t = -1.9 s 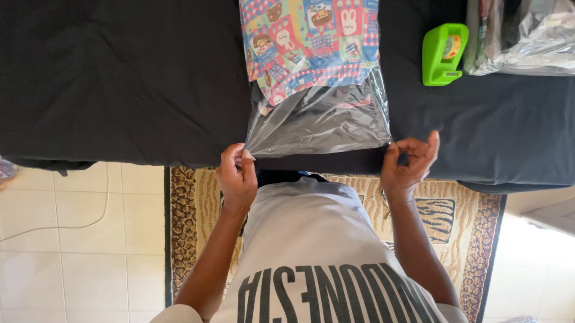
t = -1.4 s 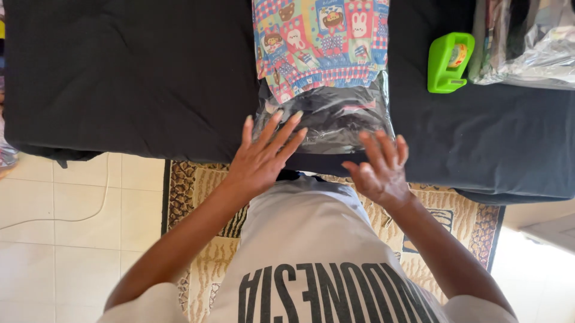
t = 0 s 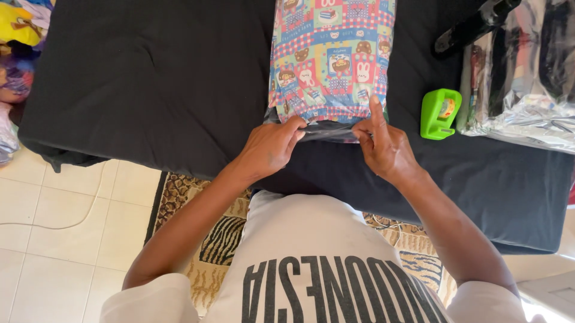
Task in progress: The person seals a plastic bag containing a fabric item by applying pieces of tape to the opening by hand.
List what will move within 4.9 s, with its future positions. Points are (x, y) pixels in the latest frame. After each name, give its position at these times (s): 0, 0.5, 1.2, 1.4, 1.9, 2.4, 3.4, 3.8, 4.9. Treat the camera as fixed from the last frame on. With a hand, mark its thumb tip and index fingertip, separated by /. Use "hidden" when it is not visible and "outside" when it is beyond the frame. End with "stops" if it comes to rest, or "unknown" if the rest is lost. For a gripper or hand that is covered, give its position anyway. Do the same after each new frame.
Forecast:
left hand: (297, 134)/(302, 129) (265, 138)/(275, 112) (268, 123)/(262, 103) (267, 119)/(261, 100) (265, 119)/(261, 101) (259, 117)/(257, 101) (257, 96)/(258, 87) (345, 146)/(325, 95) (327, 107)/(318, 109)
right hand: (359, 129)/(376, 97) (359, 125)/(371, 85) (369, 143)/(388, 98) (413, 157)/(449, 138) (370, 152)/(373, 144) (401, 125)/(448, 103) (409, 118)/(447, 110) (412, 115)/(454, 110) (424, 94)/(425, 79)

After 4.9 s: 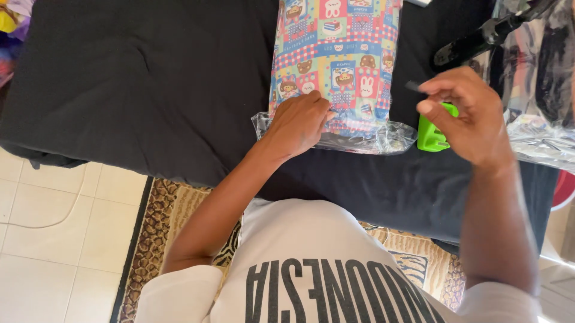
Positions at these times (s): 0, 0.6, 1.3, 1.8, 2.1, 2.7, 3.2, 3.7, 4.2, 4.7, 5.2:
clear plastic bag of folded cartoon-print fabric: (335, 66) (334, 68) (332, 70) (331, 69) (331, 69) (333, 67) (346, 65) (357, 50) stops
piece of clear tape: (414, 86) (334, 108) (333, 109) (334, 110) (333, 109) (338, 106) hidden hidden hidden hidden hidden
left hand: (330, 115)/(321, 116) (324, 117)/(319, 117) (322, 115)/(320, 116) (326, 114)/(315, 116) (325, 109)/(312, 112) (328, 112)/(310, 110) (335, 110)/(317, 104) (423, 135)/(448, 114) (434, 136)/(436, 137) (432, 130)/(440, 133) (445, 135)/(456, 122)
right hand: (424, 106)/(426, 92) (351, 114)/(348, 115) (345, 107)/(353, 108) (348, 107)/(352, 105) (350, 103)/(352, 98) (350, 109)/(365, 90) (411, 90)/(413, 88) (457, 157)/(449, 158) (445, 151)/(440, 154) (446, 170)/(439, 168) (444, 175)/(442, 164)

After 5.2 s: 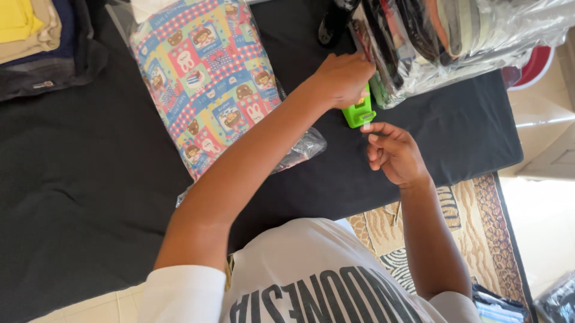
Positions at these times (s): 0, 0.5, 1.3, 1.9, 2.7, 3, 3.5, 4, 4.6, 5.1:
clear plastic bag of folded cartoon-print fabric: (211, 86) (211, 86) (211, 86) (223, 87) (220, 90) (213, 100) stops
piece of clear tape: (367, 127) (348, 106) (337, 91) (325, 66) (315, 82) (294, 97) (293, 121) (282, 146) (276, 142) (272, 140)
left hand: (359, 95)/(361, 77) (331, 99)/(332, 99) (337, 99)/(329, 101) (308, 104)/(322, 70) (322, 143)/(314, 88) (288, 146)/(293, 108) (274, 142)/(279, 101) (274, 141)/(275, 96) (274, 144)/(279, 98) (226, 108)/(178, 79)
right hand: (373, 138)/(365, 130) (348, 118)/(341, 109) (339, 98)/(342, 96) (339, 155)/(359, 104) (300, 131)/(314, 92) (281, 152)/(294, 106) (303, 137)/(301, 125) (287, 148)/(289, 144) (282, 144)/(285, 138) (279, 143)/(282, 137)

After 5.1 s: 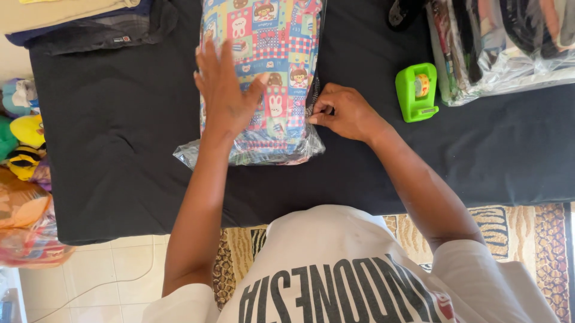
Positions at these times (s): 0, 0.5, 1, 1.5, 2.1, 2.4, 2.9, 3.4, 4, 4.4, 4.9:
clear plastic bag of folded cartoon-print fabric: (261, 68) (259, 66) (252, 64) (252, 69) (252, 69) (252, 69) (252, 69) (252, 69) (252, 69) (252, 69) (271, 82)
piece of clear tape: hidden hidden hidden hidden hidden (419, 112) (408, 122) (391, 116) (318, 97) (283, 127) (255, 124)
left hand: (268, 76)/(230, 42) (266, 82)/(227, 50) (265, 72)/(230, 38) (402, 105)/(418, 63) (404, 100)/(414, 64) (402, 98)/(412, 65) (403, 95)/(411, 58) (392, 114)/(385, 117) (311, 101)/(313, 98) (253, 144)/(260, 136) (233, 165)/(226, 152)
right hand: (315, 122)/(319, 117) (313, 118)/(324, 96) (346, 106)/(347, 104) (433, 105)/(428, 113) (428, 100)/(418, 111) (436, 112)/(423, 120) (415, 136)/(406, 128) (404, 134)/(392, 117) (338, 117)/(332, 95) (287, 131)/(291, 129) (258, 122)/(253, 101)

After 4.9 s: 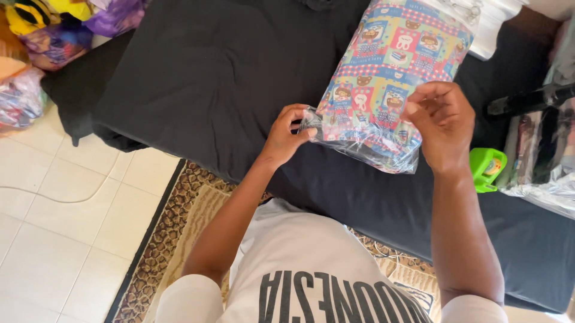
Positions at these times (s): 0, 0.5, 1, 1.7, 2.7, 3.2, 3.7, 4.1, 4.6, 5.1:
clear plastic bag of folded cartoon-print fabric: (392, 86) (392, 84) (390, 83) (388, 81) (393, 84) (382, 93) (377, 99) (349, 117) (334, 124) (332, 111)
piece of clear tape: (403, 109) (329, 94) (315, 96) (315, 102) hidden hidden hidden hidden hidden hidden
left hand: (312, 132)/(310, 117) (314, 113)/(313, 117) (316, 111)/(316, 115) (315, 110)/(316, 113) (318, 106)/(313, 113) (326, 109)/(315, 84) (373, 27)/(363, 38) (384, 49)/(372, 48) (425, 123)/(408, 109) (429, 167)/(441, 140)
right hand: (410, 109)/(422, 90) (340, 102)/(339, 91) (324, 97)/(329, 96) (317, 106)/(327, 99) (344, 69)/(343, 65) (444, 80)/(465, 77) (456, 48)/(442, 63) (424, 108)/(422, 109) (399, 179)/(407, 170) (396, 201)/(392, 191)

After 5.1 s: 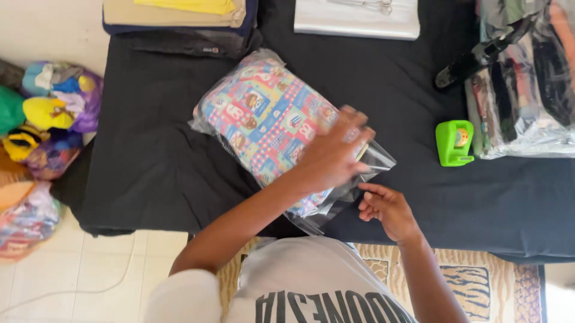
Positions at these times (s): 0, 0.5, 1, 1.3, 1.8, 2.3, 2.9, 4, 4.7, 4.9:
clear plastic bag of folded cartoon-print fabric: (280, 133) (261, 119) (295, 103) (294, 102) (293, 107) (286, 108) (285, 103) (279, 105) (276, 108) (276, 112)
left hand: (371, 162)/(373, 133) (235, 124)/(206, 120) (265, 103)/(238, 96) (265, 173)/(250, 162) (286, 200)/(267, 173) (285, 211)/(278, 189) (278, 198)/(277, 200) (281, 165)/(250, 147) (255, 198)/(237, 177) (252, 204)/(235, 181)
right hand: (367, 196)/(362, 187) (342, 151)/(338, 142) (337, 162)/(335, 154) (334, 158)/(320, 161) (312, 161)/(302, 170) (303, 158)/(294, 166) (307, 152)/(289, 164) (297, 168)/(308, 140) (346, 167)/(373, 139) (363, 161)/(359, 159)

